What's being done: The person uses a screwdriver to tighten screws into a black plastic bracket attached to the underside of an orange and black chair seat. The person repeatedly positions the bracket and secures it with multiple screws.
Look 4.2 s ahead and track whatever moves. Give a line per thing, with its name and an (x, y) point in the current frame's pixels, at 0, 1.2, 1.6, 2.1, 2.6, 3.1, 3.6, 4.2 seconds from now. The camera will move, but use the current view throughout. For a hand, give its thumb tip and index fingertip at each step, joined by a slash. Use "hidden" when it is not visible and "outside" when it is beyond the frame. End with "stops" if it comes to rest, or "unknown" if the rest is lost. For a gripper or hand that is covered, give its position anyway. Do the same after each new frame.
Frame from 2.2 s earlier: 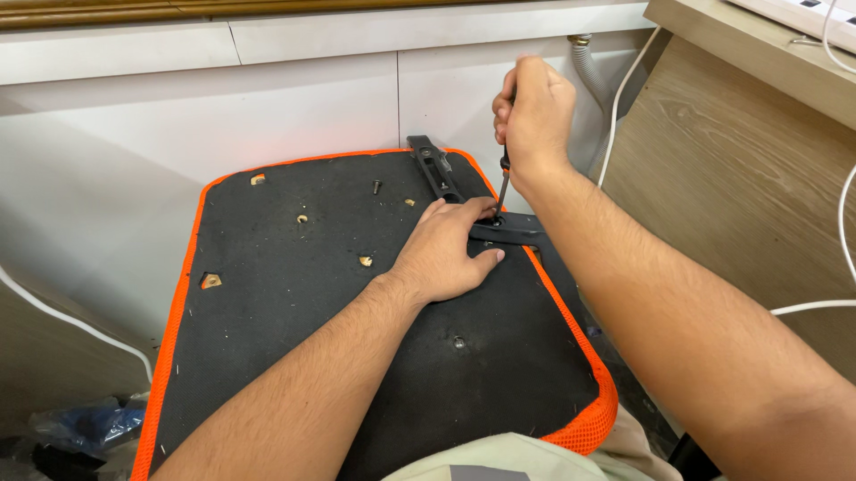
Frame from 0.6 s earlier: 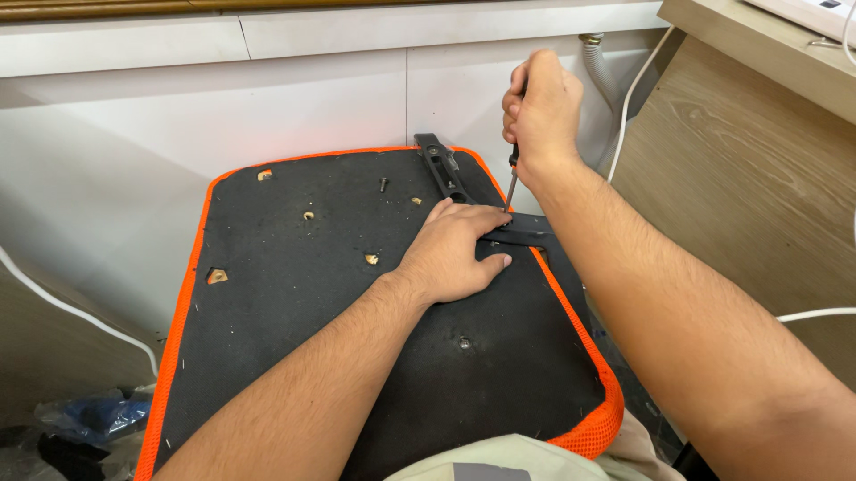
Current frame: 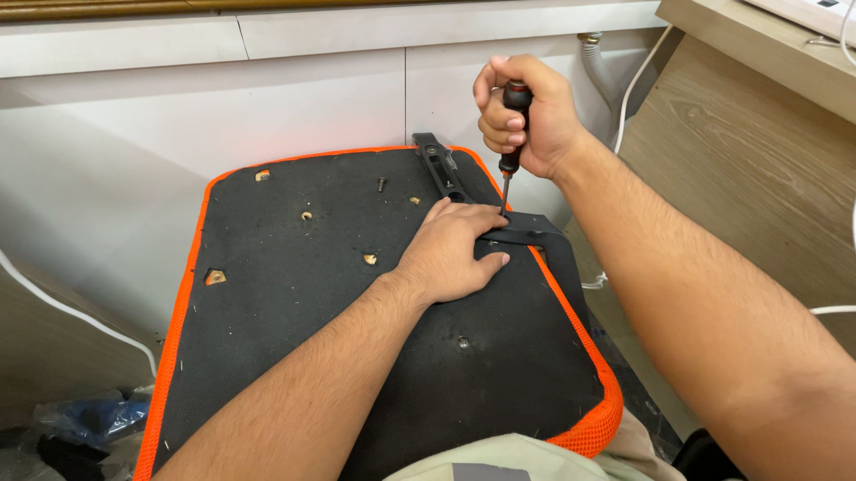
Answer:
right hand: (500, 57)/(490, 100) (522, 64)/(511, 91) (521, 45)/(486, 84) (499, 54)/(497, 97) (530, 50)/(503, 92) (498, 56)/(487, 98) (532, 54)/(520, 98) (521, 68)/(463, 78)

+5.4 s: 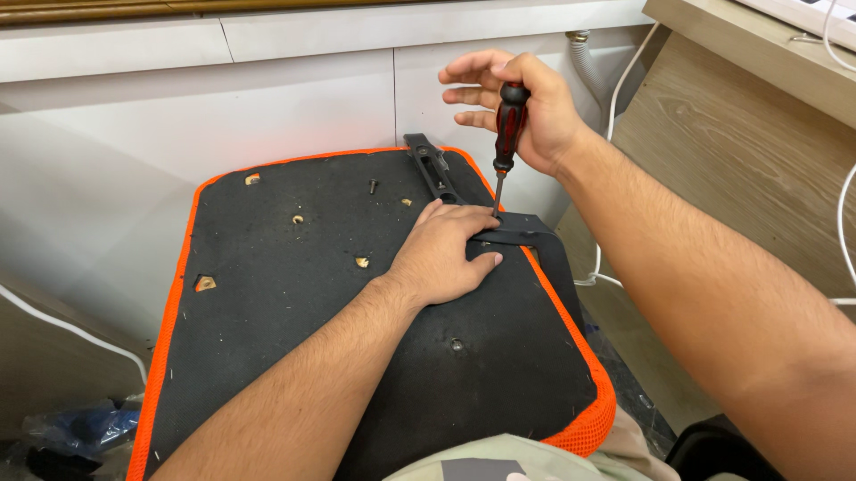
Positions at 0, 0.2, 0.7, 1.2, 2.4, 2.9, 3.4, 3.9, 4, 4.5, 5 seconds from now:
right hand: (506, 68)/(460, 70) (500, 67)/(453, 91) (525, 58)/(512, 98) (513, 65)/(464, 57) (484, 50)/(480, 94) (506, 59)/(485, 92) (461, 75)/(476, 116) (499, 70)/(503, 108) (520, 66)/(518, 100) (506, 81)/(516, 117) (519, 71)/(514, 107)

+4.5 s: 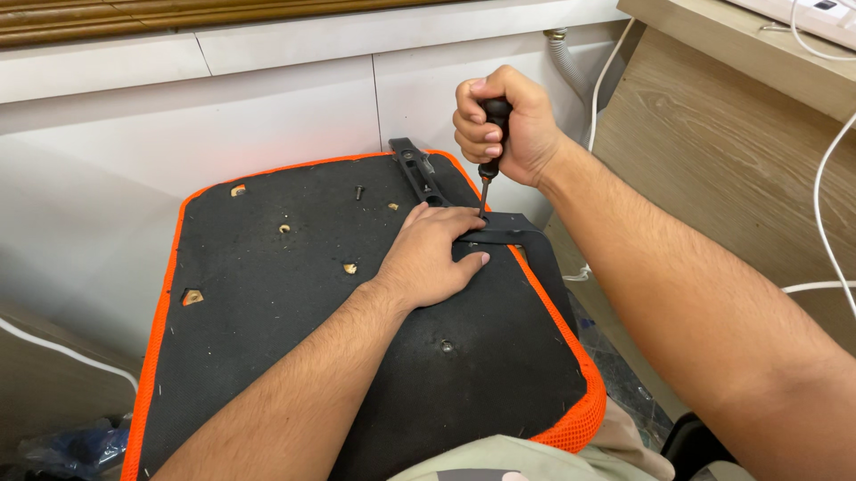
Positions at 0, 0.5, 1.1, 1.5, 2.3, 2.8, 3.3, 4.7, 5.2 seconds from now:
left hand: (483, 258)/(482, 225) (483, 259)/(482, 225) (483, 258)/(481, 224) (483, 258)/(481, 225) (482, 258)/(481, 224) (484, 259)/(482, 226) (483, 259)/(482, 224) (481, 257)/(472, 217) (472, 248)/(460, 208)
right hand: (481, 83)/(492, 118) (494, 72)/(491, 108) (462, 86)/(434, 101) (470, 69)/(467, 112) (496, 55)/(465, 94) (476, 59)/(468, 100) (487, 73)/(476, 98) (504, 49)/(497, 92) (485, 63)/(475, 108)

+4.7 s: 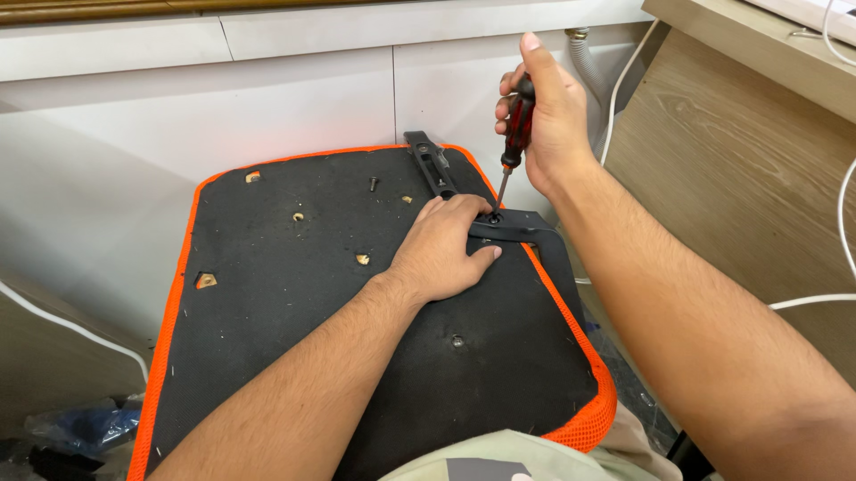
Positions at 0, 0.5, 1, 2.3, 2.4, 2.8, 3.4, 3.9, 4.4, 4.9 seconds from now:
red and black screwdriver: (514, 147) (505, 149) (504, 148) (498, 141) (487, 161) (476, 185) (456, 187) stops
dark metal screw: (373, 184) (373, 184) hidden hidden hidden hidden (367, 206) (367, 201) stops
left hand: (495, 252)/(487, 211) (487, 243)/(476, 202) (441, 215)/(386, 186) (388, 171)/(381, 150) (381, 161)/(378, 141) (370, 183)/(375, 179) (368, 204)/(369, 199) stops
right hand: (532, 39)/(521, 84) (511, 52)/(498, 99) (513, 52)/(497, 102) (550, 58)/(530, 84) (537, 90)/(517, 110) (497, 128)/(494, 143) (472, 152)/(468, 174) (465, 162)/(466, 184) (471, 161)/(469, 187) (479, 160)/(474, 189)

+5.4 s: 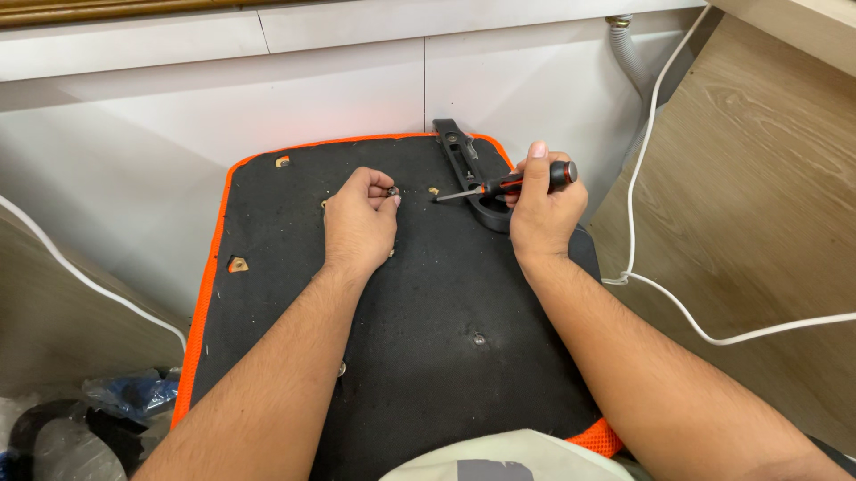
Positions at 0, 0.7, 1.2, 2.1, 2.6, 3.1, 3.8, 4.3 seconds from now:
red and black screwdriver: (502, 186) (458, 188) (453, 187) (403, 193) stops
dark metal screw: (392, 191) (328, 166) (319, 192) (329, 198) stops
left hand: (394, 198)/(391, 188) (337, 167)/(329, 155) (319, 203)/(325, 188) (320, 206)/(330, 185) (319, 207)/(328, 187) (318, 205)/(325, 184) (317, 201)/(303, 180) (317, 201)/(304, 181)
right hand: (539, 145)/(525, 171) (475, 166)/(482, 170) (472, 167)/(474, 173) (428, 187)/(435, 174) (424, 189)/(431, 178) (424, 188)/(433, 178) (426, 189)/(433, 179) (419, 195)/(428, 184)

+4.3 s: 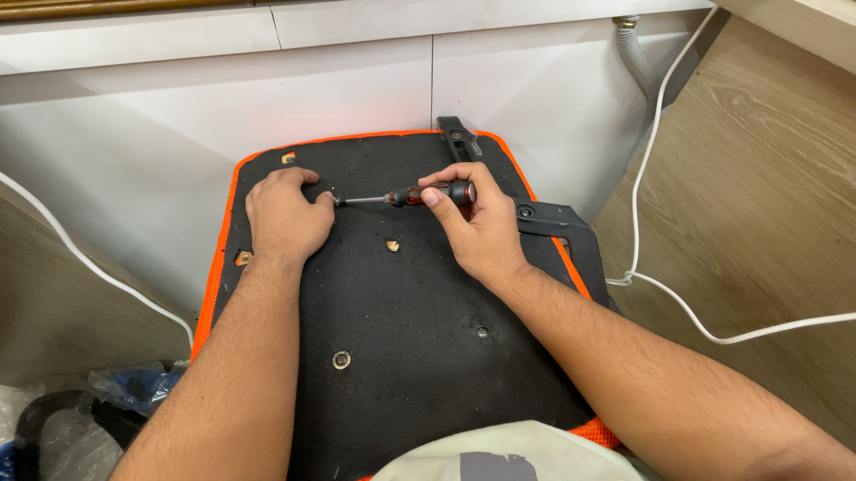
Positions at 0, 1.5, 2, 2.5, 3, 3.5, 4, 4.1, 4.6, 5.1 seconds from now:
red and black screwdriver: (408, 196) (402, 198) (406, 199) (408, 197) (406, 201) (396, 187) (392, 186) (395, 192) stops
left hand: (326, 199)/(313, 180) (324, 199)/(313, 182) (325, 197)/(320, 191) (324, 203)/(329, 201) stops
right hand: (428, 194)/(437, 182) (424, 202)/(439, 185) (420, 197)/(440, 174) (429, 195)/(444, 180) (421, 213)/(433, 190) (407, 192)/(418, 158) (394, 186)/(407, 149) (395, 189)/(414, 161) (407, 199)/(424, 172) (406, 206)/(418, 166)

